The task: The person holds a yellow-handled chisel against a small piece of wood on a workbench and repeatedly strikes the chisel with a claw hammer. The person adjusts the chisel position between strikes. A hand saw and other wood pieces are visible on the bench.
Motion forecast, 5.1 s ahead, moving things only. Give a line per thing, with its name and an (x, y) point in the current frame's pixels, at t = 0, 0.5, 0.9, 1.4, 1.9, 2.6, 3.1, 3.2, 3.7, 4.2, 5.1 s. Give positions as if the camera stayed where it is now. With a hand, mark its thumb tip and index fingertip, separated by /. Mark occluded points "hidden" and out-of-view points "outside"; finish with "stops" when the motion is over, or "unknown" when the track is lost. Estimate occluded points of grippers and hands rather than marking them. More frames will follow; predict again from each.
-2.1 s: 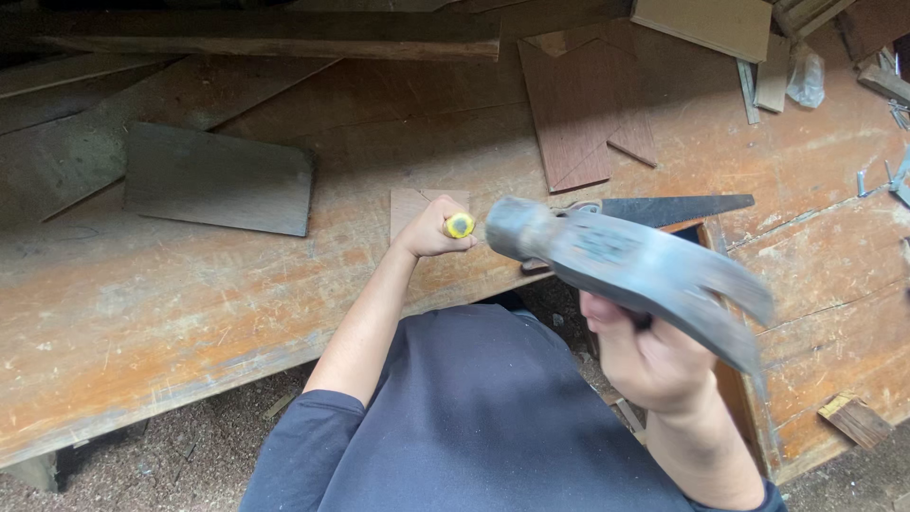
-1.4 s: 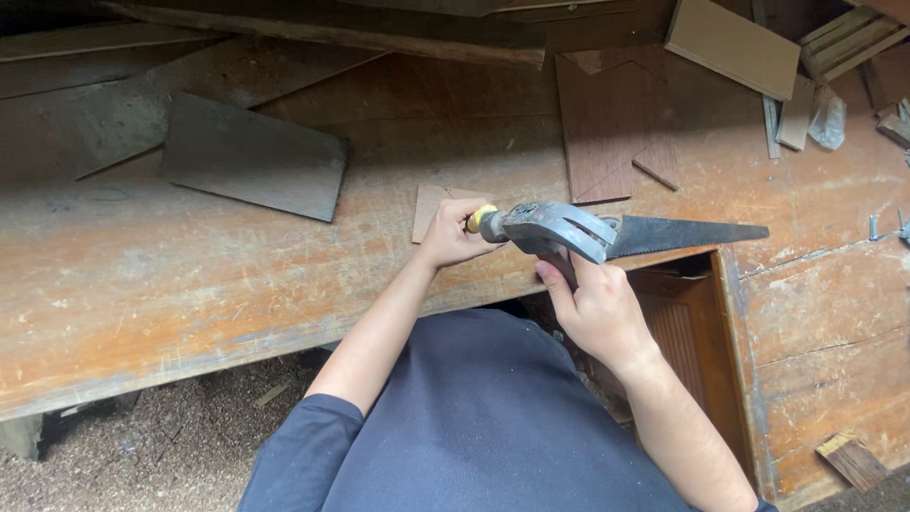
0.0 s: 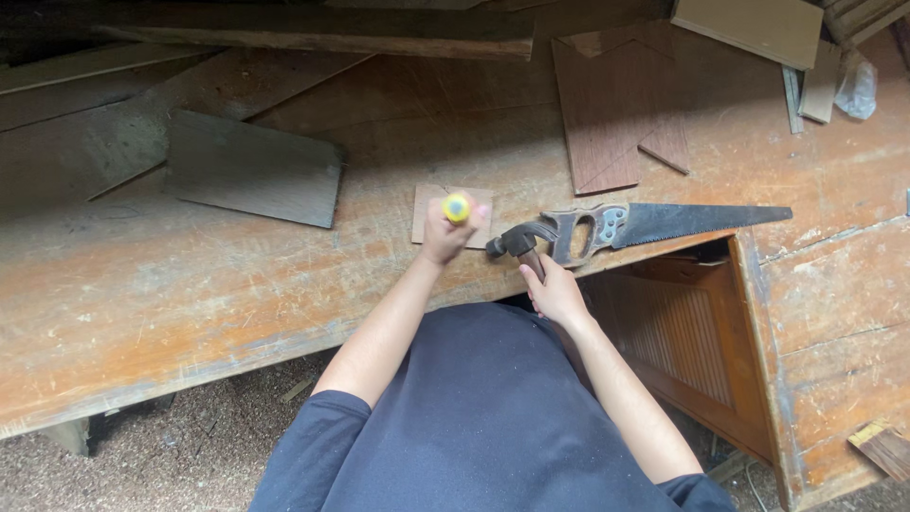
claw hammer: (520, 245) (518, 246) (517, 249) (520, 249) (517, 249) (595, 190) (545, 228) (551, 228) (688, 234) (531, 220) (538, 230)
yellow-handled chisel: (455, 210) (392, 174) (403, 187) (433, 192) (468, 202) (453, 212) (471, 221) (471, 218) (476, 215) (465, 223) (462, 227)
left hand: (487, 210)/(475, 220) (385, 138)/(386, 156) (415, 170)/(408, 182) (460, 190)/(451, 195) (498, 218)/(483, 219) (482, 220)/(467, 228) (492, 235)/(495, 223) (490, 234)/(495, 222) (494, 227)/(484, 228) (493, 233)/(489, 228) (487, 237)/(485, 215)
right hand: (522, 267)/(526, 274) (521, 272)/(530, 273) (521, 272)/(529, 266) (523, 272)/(532, 263) (522, 272)/(530, 262) (590, 225)/(599, 210) (547, 261)/(552, 237) (553, 259)/(558, 241) (650, 280)/(637, 262) (535, 255)/(542, 233) (538, 261)/(543, 235)

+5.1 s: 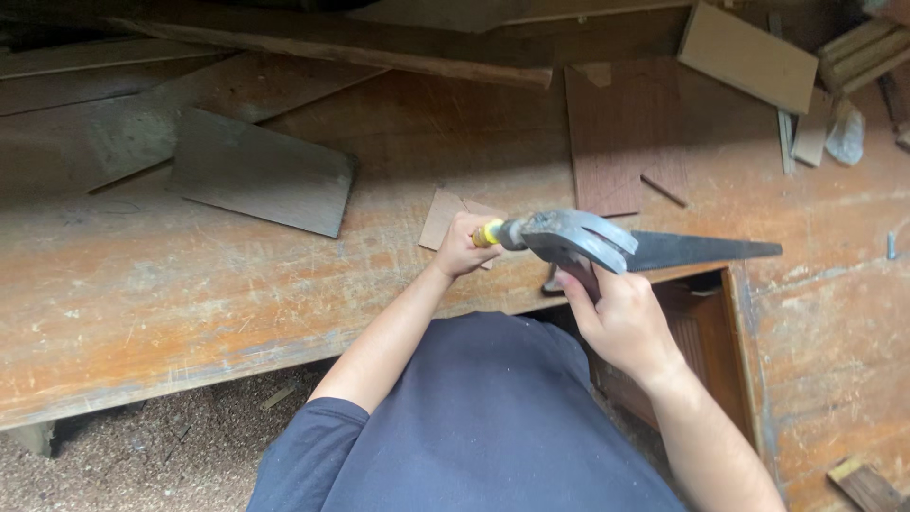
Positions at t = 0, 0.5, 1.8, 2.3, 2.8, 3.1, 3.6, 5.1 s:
claw hammer: (569, 243) (682, 259) (571, 217) (538, 257) (519, 263) (520, 267) (524, 260) (525, 259)
yellow-handled chisel: (485, 235) (492, 228) (484, 229) (485, 227) (471, 200) (422, 190) (407, 194) (480, 215)
small pale wood piece: (458, 225) (458, 225) (458, 225) (458, 225) (476, 235) (471, 239) (464, 239) (468, 225)
left hand: (509, 247)/(508, 225) (509, 238)/(505, 237) (507, 240)/(505, 237) (509, 233)/(495, 240) (496, 204)/(486, 214) (438, 176)/(433, 179) (412, 171)/(410, 174) (510, 216)/(501, 222)
right hand: (567, 274)/(574, 248) (653, 286)/(652, 254) (567, 257)/(580, 240) (545, 285)/(548, 288) (527, 284)/(530, 283) (528, 284)/(533, 283) (530, 279)/(534, 289) (533, 278)/(535, 281)

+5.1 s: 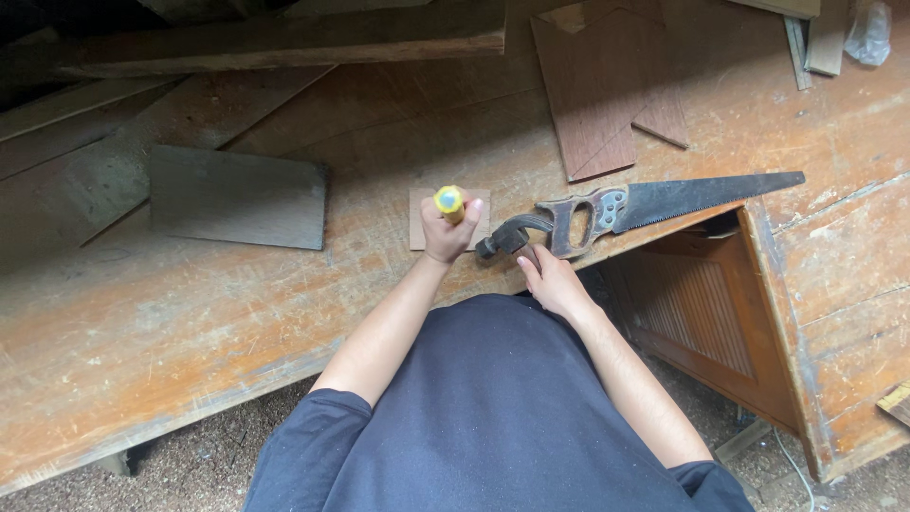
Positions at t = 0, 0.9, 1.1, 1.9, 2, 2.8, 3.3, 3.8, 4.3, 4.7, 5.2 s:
claw hammer: (512, 239) (568, 202) (740, 324) (572, 249) (595, 253) (569, 238) (785, 283) (556, 204) (798, 262) (564, 211) (581, 197)
yellow-handled chisel: (449, 205) (458, 200) (461, 203) (472, 200) (472, 208) (482, 219) (468, 215) (478, 216) (471, 214) (450, 205) (475, 216)
left hand: (479, 201)/(473, 208) (485, 207)/(469, 217) (487, 209)/(468, 218) (499, 207)/(478, 215) (500, 212)/(478, 218) (505, 229)/(494, 220) (494, 220)/(476, 228) (498, 222)/(493, 222) (495, 223)/(495, 220) (479, 210)/(471, 217) (496, 224)/(491, 221)
right hand: (521, 257)/(526, 260) (562, 243)/(567, 217) (651, 344)/(644, 286) (549, 284)/(557, 269) (570, 283)/(579, 259) (562, 263)/(561, 244) (669, 279)/(667, 255) (555, 238)/(560, 207) (750, 307)/(724, 289) (563, 237)/(567, 218) (578, 231)/(583, 211)

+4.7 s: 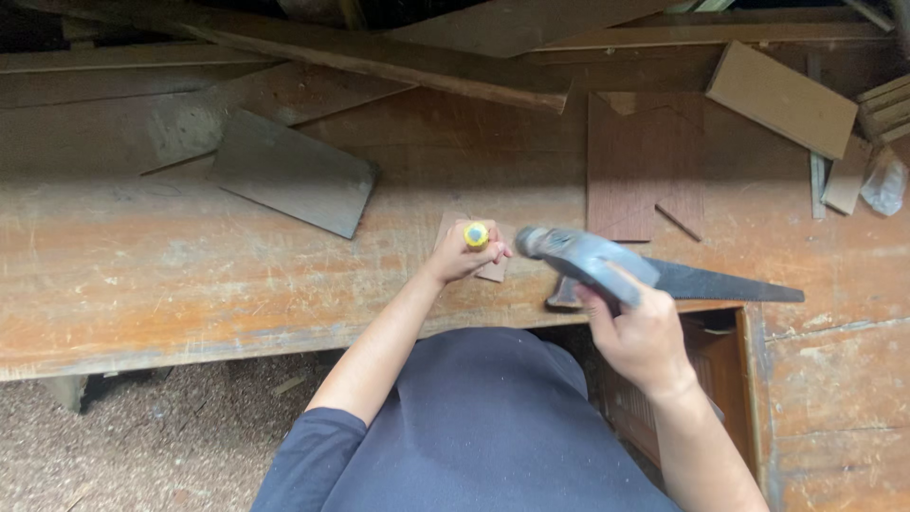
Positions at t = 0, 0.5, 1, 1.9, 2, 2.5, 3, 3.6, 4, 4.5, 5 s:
claw hammer: (587, 263) (609, 252) (569, 272) (746, 366) (562, 265) (607, 252) (708, 347) (594, 268) (739, 355) (586, 271) (839, 348)
yellow-handled chisel: (476, 236) (497, 251) (502, 258) (497, 251) (493, 252) (490, 247) (505, 258) (508, 259) (511, 259) (503, 260) (495, 247)
left hand: (502, 246)/(493, 252) (515, 263)/(511, 260) (519, 271)/(517, 258) (514, 264)/(510, 262) (516, 269)/(513, 256) (510, 257)/(506, 259) (523, 271)/(515, 264) (524, 275)/(517, 264) (526, 274)/(517, 262) (524, 276)/(524, 260) (518, 254)/(512, 259)
right hand: (581, 285)/(588, 270) (601, 281)/(608, 265) (573, 297)/(584, 284) (681, 374)/(629, 332) (563, 296)/(571, 282) (598, 281)/(607, 276) (698, 332)/(672, 306) (589, 291)/(598, 276) (676, 339)/(663, 312) (579, 301)/(587, 284) (815, 354)/(755, 324)

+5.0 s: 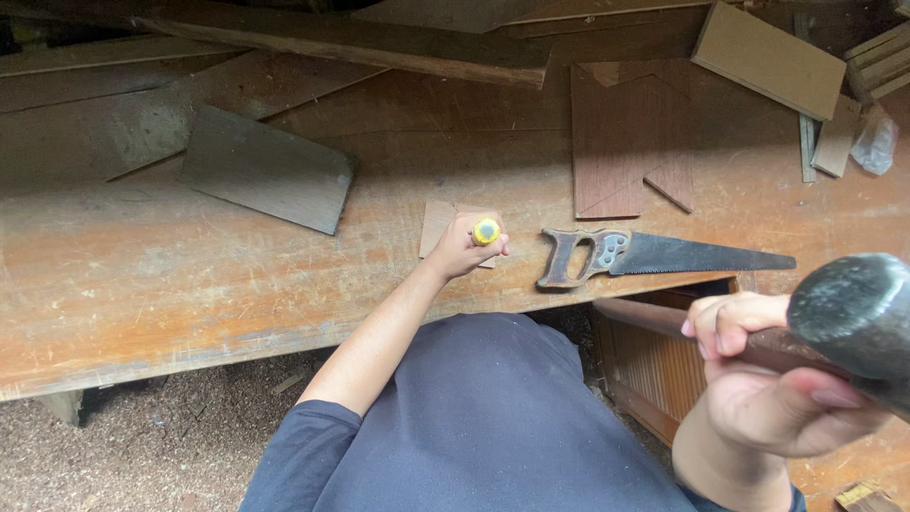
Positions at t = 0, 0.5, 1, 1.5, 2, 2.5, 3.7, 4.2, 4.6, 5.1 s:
claw hammer: (832, 334) (576, 251) (521, 266) stops
yellow-handled chisel: (485, 232) (476, 236) (425, 196) (402, 211) (424, 215) (436, 231) (452, 222) (455, 225) (472, 220) (475, 231)
small pale wood piece: (459, 233) (459, 233) (459, 233) (458, 246) (467, 240) (468, 237) (464, 240) (464, 243) (462, 245) (467, 254)
left hand: (509, 239)/(502, 244) (496, 243)/(488, 243) (441, 181)/(436, 188) (392, 182)/(391, 190) (441, 201)/(433, 214) (462, 225)/(455, 233) (479, 213)/(471, 224) (482, 215)/(475, 226) (500, 214)/(492, 224) (509, 250)/(501, 239)
right hand: (807, 340)/(745, 310) (573, 274)/(579, 255) (524, 289)/(529, 296) (521, 288)/(528, 290) (521, 286)/(528, 282) (521, 287)/(530, 293) (521, 288)/(530, 285) (523, 288)/(532, 283) (522, 287)/(532, 281) (523, 301)/(528, 289)

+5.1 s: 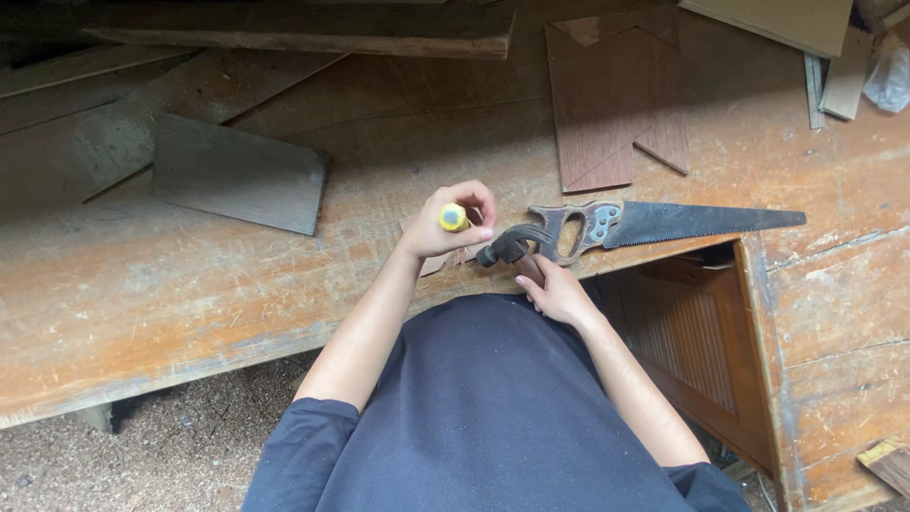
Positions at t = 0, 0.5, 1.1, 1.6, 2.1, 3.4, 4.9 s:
claw hammer: (513, 246) (609, 200) (541, 256) (706, 280) (544, 250) (616, 245) (547, 223)
yellow-handled chisel: (454, 218) (464, 221) (487, 232) (491, 230) (487, 232) (489, 230) (482, 226)
left hand: (491, 235)/(483, 224) (496, 229)/(477, 230) (522, 250)/(520, 235) (514, 240)/(494, 237) (513, 250)/(516, 232) (511, 239)/(498, 234) (503, 242)/(515, 221)
right hand: (520, 281)/(526, 267) (599, 244)/(610, 216) (554, 290)/(557, 258) (645, 288)/(643, 276) (548, 287)/(548, 260) (593, 283)/(594, 264) (552, 271)/(563, 256)

